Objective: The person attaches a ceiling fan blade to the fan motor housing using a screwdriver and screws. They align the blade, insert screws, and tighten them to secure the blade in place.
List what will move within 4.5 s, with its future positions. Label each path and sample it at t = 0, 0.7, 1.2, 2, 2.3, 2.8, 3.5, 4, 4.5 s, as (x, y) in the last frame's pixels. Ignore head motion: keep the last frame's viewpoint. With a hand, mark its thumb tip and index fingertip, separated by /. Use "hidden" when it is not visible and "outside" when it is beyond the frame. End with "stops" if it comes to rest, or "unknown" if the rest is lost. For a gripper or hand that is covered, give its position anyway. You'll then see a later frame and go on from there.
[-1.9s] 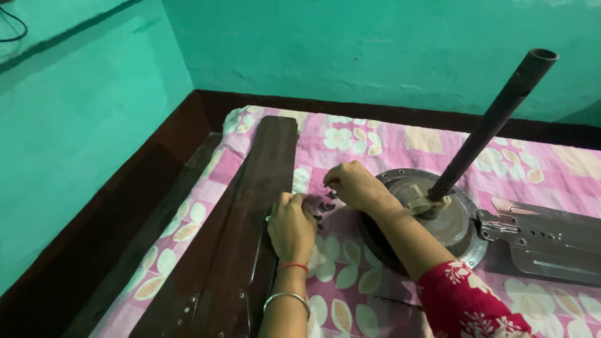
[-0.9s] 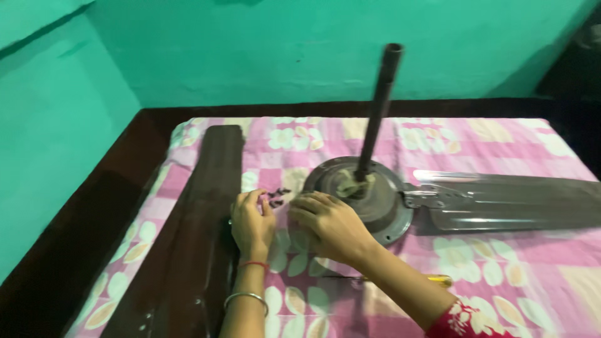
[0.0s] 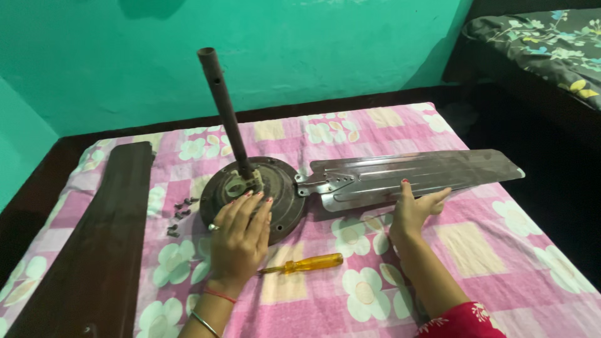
brown ceiling fan blade: (411, 177) (411, 180) (412, 178) (381, 174) (348, 174) (278, 152) (124, 138) (89, 233) (107, 259)
left hand: (269, 215)/(269, 198) (376, 155)/(358, 159) (395, 160)/(383, 161) (366, 163)/(349, 173) (323, 171)/(308, 176) (226, 172)/(210, 189) outside outside (13, 274)/(7, 301)
right hand: (404, 183)/(449, 189) (412, 183)/(427, 183) (414, 183)/(429, 183) (393, 183)/(403, 165) (361, 191)/(369, 167) (283, 186)/(301, 140) (77, 189)/(111, 114) (45, 255)/(60, 209) (80, 257)/(83, 258)

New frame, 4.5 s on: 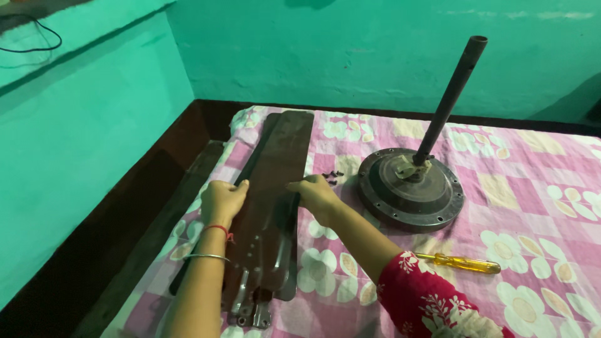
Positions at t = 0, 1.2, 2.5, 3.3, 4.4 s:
fan motor housing with downrod: (410, 186) (424, 188) stops
yellow-handled screwdriver: (455, 262) (455, 262) (455, 262) (455, 262) (498, 273)
left hand: (247, 182)/(238, 200) (382, 186)/(358, 174) (390, 199)/(370, 189) (384, 183)/(373, 175) (496, 270)/(506, 260)
right hand: (291, 185)/(287, 187) (481, 192)/(477, 180) (476, 199)/(463, 201) (480, 209)/(468, 214) (489, 195)/(482, 218)

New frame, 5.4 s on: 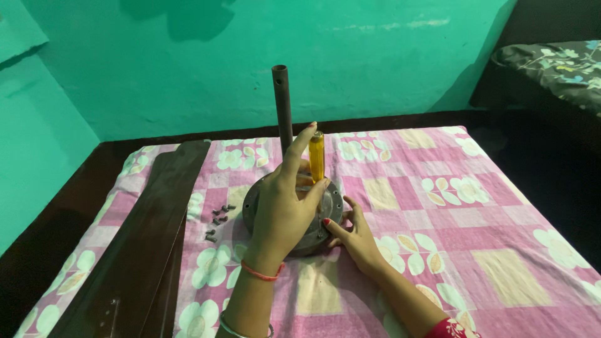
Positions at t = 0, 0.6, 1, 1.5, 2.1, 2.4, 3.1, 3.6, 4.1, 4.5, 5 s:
left hand: (327, 182)/(309, 126) (333, 182)/(317, 128) (332, 180)/(318, 132) (337, 182)/(321, 139) (335, 179)/(317, 132) (331, 176)/(315, 130) (339, 179)/(326, 135) (338, 180)/(326, 137) (336, 176)/(323, 130) stops
right hand: (329, 222)/(343, 198) (327, 231)/(339, 202) (326, 235)/(330, 201) (324, 235)/(326, 200) (325, 235)/(328, 200) (329, 230)/(340, 197) (325, 242)/(319, 230) stops

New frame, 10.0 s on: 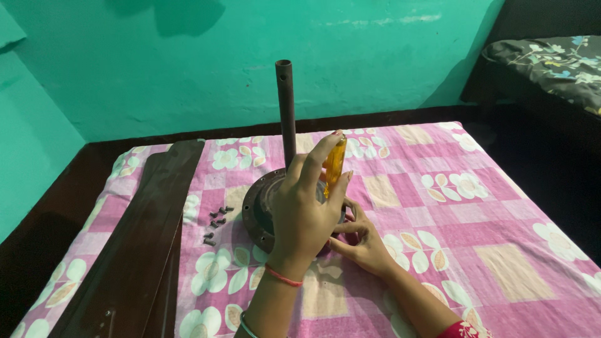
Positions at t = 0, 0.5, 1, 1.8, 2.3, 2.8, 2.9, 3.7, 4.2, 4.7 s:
left hand: (349, 176)/(336, 135) (346, 173)/(335, 131) (339, 172)/(325, 128) (344, 163)/(330, 119) (346, 166)/(335, 118) (345, 168)/(334, 122) (347, 171)/(334, 128) (353, 165)/(340, 124) (348, 165)/(340, 120) (348, 167)/(335, 123)

